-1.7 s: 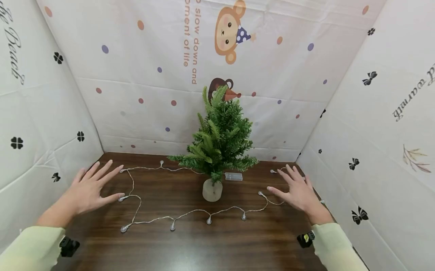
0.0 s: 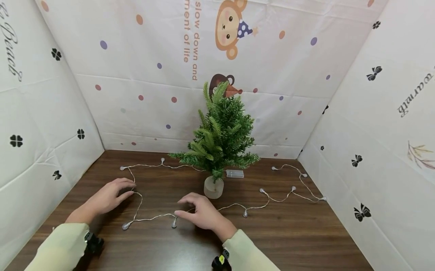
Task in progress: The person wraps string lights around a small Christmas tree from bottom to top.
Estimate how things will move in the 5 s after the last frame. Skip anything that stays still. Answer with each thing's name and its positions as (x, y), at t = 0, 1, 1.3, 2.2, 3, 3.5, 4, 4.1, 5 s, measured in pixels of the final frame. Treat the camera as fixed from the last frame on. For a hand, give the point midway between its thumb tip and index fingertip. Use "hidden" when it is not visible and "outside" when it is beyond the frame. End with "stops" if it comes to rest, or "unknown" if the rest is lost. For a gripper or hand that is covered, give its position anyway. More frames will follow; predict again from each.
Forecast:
white string lights: (170, 215) (170, 215) (170, 215) (198, 208) (197, 207) (152, 185) (154, 183) (155, 183) (179, 178)
left hand: (133, 191) (132, 184) (132, 185) (131, 183) (133, 181) (135, 178) (140, 176) (140, 175) (148, 168)
right hand: (177, 211) (141, 202) (137, 201) (142, 204) (148, 202) unknown

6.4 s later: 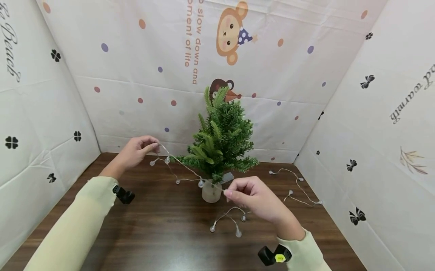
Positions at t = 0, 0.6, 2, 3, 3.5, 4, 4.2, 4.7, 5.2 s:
white string lights: (200, 179) (190, 186) (232, 163) (242, 167) (248, 163) (256, 158) (264, 158) (285, 142) (283, 148)
left hand: (157, 146) (157, 144) (177, 148) (190, 163) (191, 166) (216, 175) (250, 169) (284, 149) (289, 142)
right hand: (231, 199) (221, 214) (301, 182) (316, 166) (321, 159) (308, 149) (298, 145) (298, 141) (291, 142)

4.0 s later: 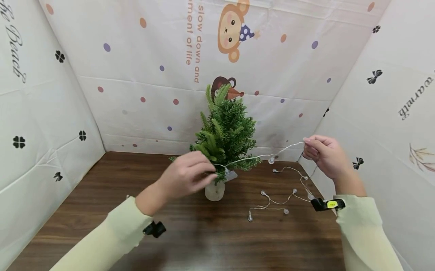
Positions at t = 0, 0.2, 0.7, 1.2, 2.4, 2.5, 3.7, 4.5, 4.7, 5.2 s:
white string lights: (258, 157) (266, 157) (288, 140) (286, 146) (285, 152) (281, 159) (269, 138) (233, 162) stops
left hand: (217, 174) (252, 168) (286, 147) (292, 140) (286, 132) (284, 134) (253, 81) (215, 72) (223, 71) (226, 77)
right hand: (312, 147) (302, 143) (302, 139) (294, 140) (318, 167) (322, 159) (283, 80) (235, 69) (233, 69) (231, 75)

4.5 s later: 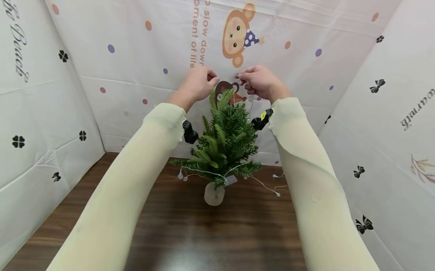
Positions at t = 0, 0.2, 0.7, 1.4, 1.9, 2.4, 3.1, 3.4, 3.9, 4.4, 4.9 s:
left hand: (220, 76) (227, 75) (230, 81) (216, 87) (217, 89) (211, 91) (213, 86) (219, 82) (204, 92) (206, 82) (203, 87)
right hand: (239, 74) (237, 74) (236, 80) (255, 90) (251, 101) (264, 102) (283, 92) (286, 86) (284, 66) (281, 47) (271, 46)

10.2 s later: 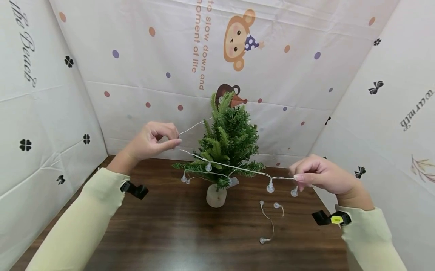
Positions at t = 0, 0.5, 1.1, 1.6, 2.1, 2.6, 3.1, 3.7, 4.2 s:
white string lights: (231, 166) (243, 166) (242, 155) (245, 155) (255, 154) (254, 154) (252, 155) (250, 157) (244, 158)
left hand: (176, 147) (198, 163) (207, 137) (257, 117) (286, 110) (294, 110) (289, 108) (287, 101) (276, 86)
right hand: (306, 186) (339, 164) (337, 119) (315, 105) (300, 101) (305, 105) (312, 126) (324, 87) (301, 50)

